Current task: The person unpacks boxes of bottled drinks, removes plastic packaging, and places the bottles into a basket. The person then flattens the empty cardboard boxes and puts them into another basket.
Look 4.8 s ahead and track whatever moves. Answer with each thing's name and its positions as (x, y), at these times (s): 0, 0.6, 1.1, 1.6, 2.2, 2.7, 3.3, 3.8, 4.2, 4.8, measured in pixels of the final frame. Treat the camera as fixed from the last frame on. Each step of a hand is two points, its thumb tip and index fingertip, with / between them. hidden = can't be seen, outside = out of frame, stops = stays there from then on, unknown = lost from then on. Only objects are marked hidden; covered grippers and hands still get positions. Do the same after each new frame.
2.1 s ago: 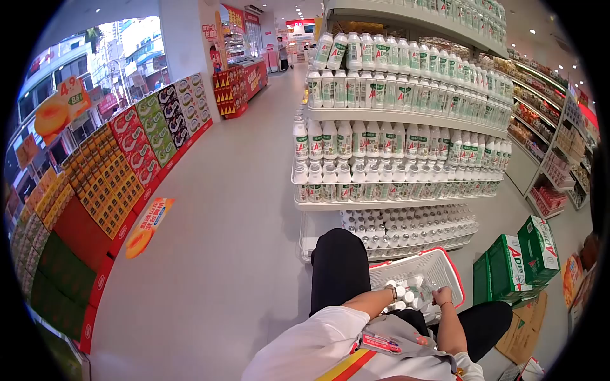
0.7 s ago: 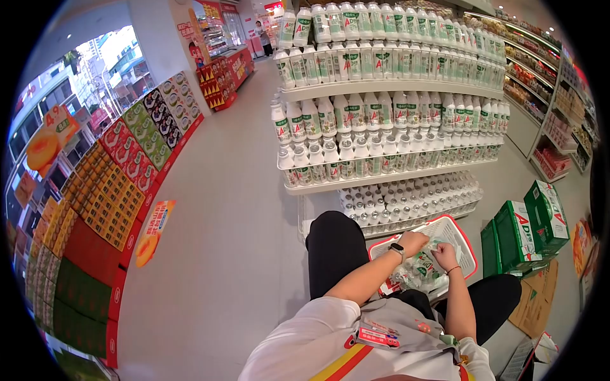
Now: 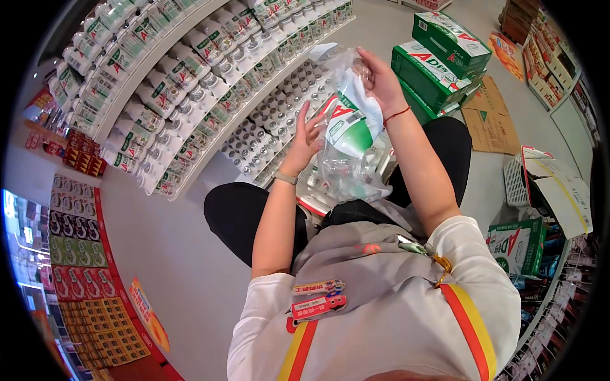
clear plastic wrap with green print: (351, 129) (376, 134) (310, 82) (288, 103) (292, 100) (322, 81) (324, 97) stops
left hand: (328, 144)/(306, 104) (375, 174)/(383, 154) (261, 114)/(266, 109) (278, 140)/(275, 134) (273, 124)/(268, 110) (156, 313)/(160, 322) unknown
right hand: (358, 49)/(368, 64) (345, 73)/(357, 89) (319, 115)/(323, 122) (272, 130)/(260, 104) (287, 88)/(269, 94) (323, 60)/(313, 66) (317, 62)/(309, 69) (312, 64)/(303, 70) (310, 66)/(303, 73) (309, 67)/(300, 75)

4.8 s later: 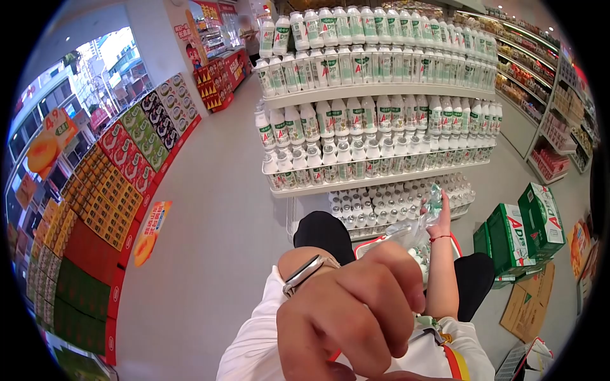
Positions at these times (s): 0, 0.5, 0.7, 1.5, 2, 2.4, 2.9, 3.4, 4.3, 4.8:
clear plastic wrap with green print: (428, 211) (428, 208) (428, 210) (453, 202) (431, 253) stops
four-pack of white AD drink bottles: hidden hidden hidden (387, 279) (387, 279) (394, 265) (382, 277) (376, 279) (275, 191) (306, 212)
left hand: (356, 375)/outside (361, 380)/outside (358, 366)/outside (442, 164)/(444, 161) (411, 260)/(413, 258) (407, 279)/(399, 279) (385, 277)/(379, 254) (378, 277)/(372, 279) (268, 205)/(264, 194) (295, 214)/(296, 207)
right hand: (443, 189)/(435, 190) (442, 189)/(435, 190) (442, 190)/(434, 189) (458, 179)/(452, 180) (455, 233)/(456, 227) (458, 237)/(457, 226) (454, 250)/(453, 236) (455, 254)/(455, 239) (451, 254)/(448, 241) (441, 259)/(443, 250)

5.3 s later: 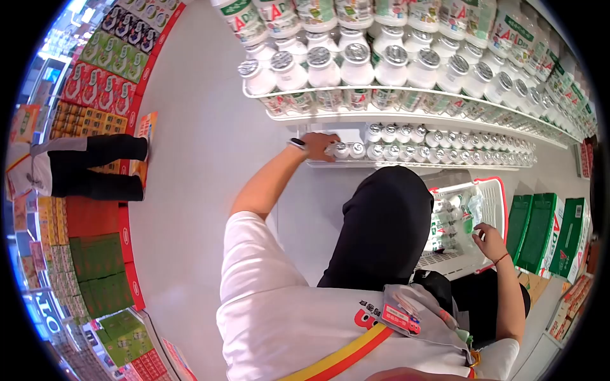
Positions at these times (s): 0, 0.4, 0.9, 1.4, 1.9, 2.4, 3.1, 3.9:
four-pack of white AD drink bottles: (448, 210) (448, 210) (448, 210) (448, 210) (448, 210) (455, 210) (473, 221) (397, 164)
left hand: (334, 160)/(337, 143) (343, 162)/(346, 137) (328, 189)/(332, 175) (366, 210)/(361, 188) (355, 210)/(350, 188) (405, 223)/(404, 204) (448, 233)/(452, 203) (401, 169)/(395, 160)
right hand: (475, 238)/(478, 228) (451, 217)/(460, 204) (448, 237)/(472, 217) (467, 215)/(475, 216) (466, 218)/(473, 219) (463, 214)/(472, 211) (485, 236)/(492, 223) (443, 235)/(441, 225)

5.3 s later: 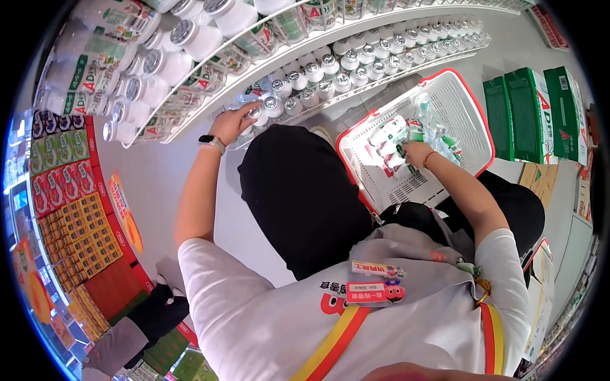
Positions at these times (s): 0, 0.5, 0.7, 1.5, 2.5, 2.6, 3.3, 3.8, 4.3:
four-pack of white AD drink bottles: (261, 100) (250, 102) (251, 105) (247, 114) (257, 102) (251, 106) (237, 112) (211, 131) hidden
four-pack of white AD drink bottles: (395, 141) (392, 143) (391, 143) (389, 144) (398, 144) (392, 143) (387, 150) (303, 106) (273, 91)
left hand: (255, 121)/(258, 104) (237, 86)/(228, 78) (243, 90)/(235, 81) (241, 112)/(238, 98) (238, 107)/(233, 98) (231, 110)/(227, 104) (223, 122)/(214, 116) (264, 128)/(248, 107) (252, 118)/(245, 97)
right hand: (407, 160)/(406, 156) (400, 169)/(398, 162) (399, 167)/(398, 161) (395, 169)/(397, 164) (422, 136)/(427, 128) (406, 139)/(414, 125) (396, 157)/(393, 133) (339, 121)/(324, 84) (368, 124)/(357, 103)

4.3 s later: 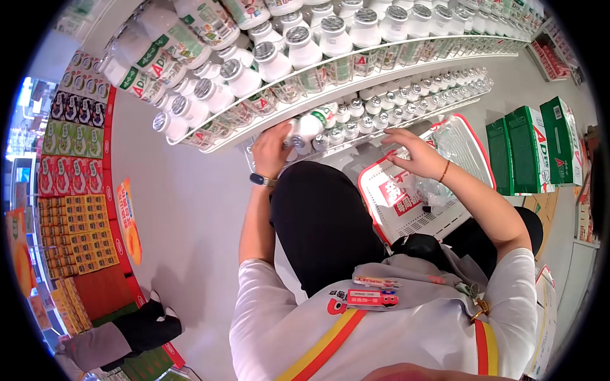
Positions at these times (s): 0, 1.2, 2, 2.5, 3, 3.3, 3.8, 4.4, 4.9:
clear plastic wrap with green print: (435, 186) (404, 200) (475, 292) (496, 253) (494, 193) (449, 161) (419, 218) (543, 226) (514, 360)
left hand: (291, 145)/(290, 125) (311, 138)/(313, 124) (454, 302)/(486, 211) (471, 243)/(476, 221) (485, 156)/(489, 155) (445, 147)/(445, 147) (412, 223)/(415, 212) (501, 212)/(519, 190) (515, 270)/(523, 265)
right hand: (392, 159)/(384, 140) (394, 225)/(397, 217) (463, 259)/(448, 249) (475, 233)/(478, 224) (477, 210)/(479, 185) (519, 228)/(516, 196) (505, 196)/(502, 171) (540, 234)/(538, 195) (512, 363)/(518, 359)

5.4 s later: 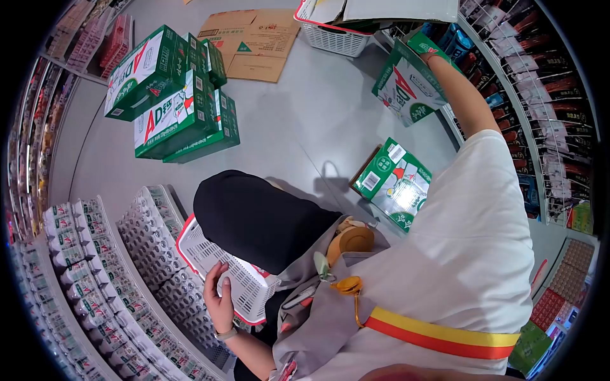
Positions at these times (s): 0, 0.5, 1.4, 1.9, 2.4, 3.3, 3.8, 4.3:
green AD drink cardboard box: (394, 184) (394, 184) (296, 188) (134, 361) (227, 353) (234, 270) (218, 300) (217, 301)
small mint-green box cutter: hidden hidden hidden hidden hidden (217, 361) (196, 259) (190, 260)
left hand: (227, 280)/(219, 265) (226, 278)/(219, 261) (213, 283)/(207, 269) (171, 323)/(168, 309) (161, 365)/(154, 343) (183, 255)/(192, 244) (192, 273)/(171, 262) (191, 275)/(171, 266)
right hand: (416, 61)/(419, 62) (421, 73)/(424, 70) (282, 151)/(293, 135) (106, 316)/(101, 300) (208, 273)/(206, 259) (235, 368)/(204, 355) (194, 265)/(192, 255) (189, 266)/(189, 257)

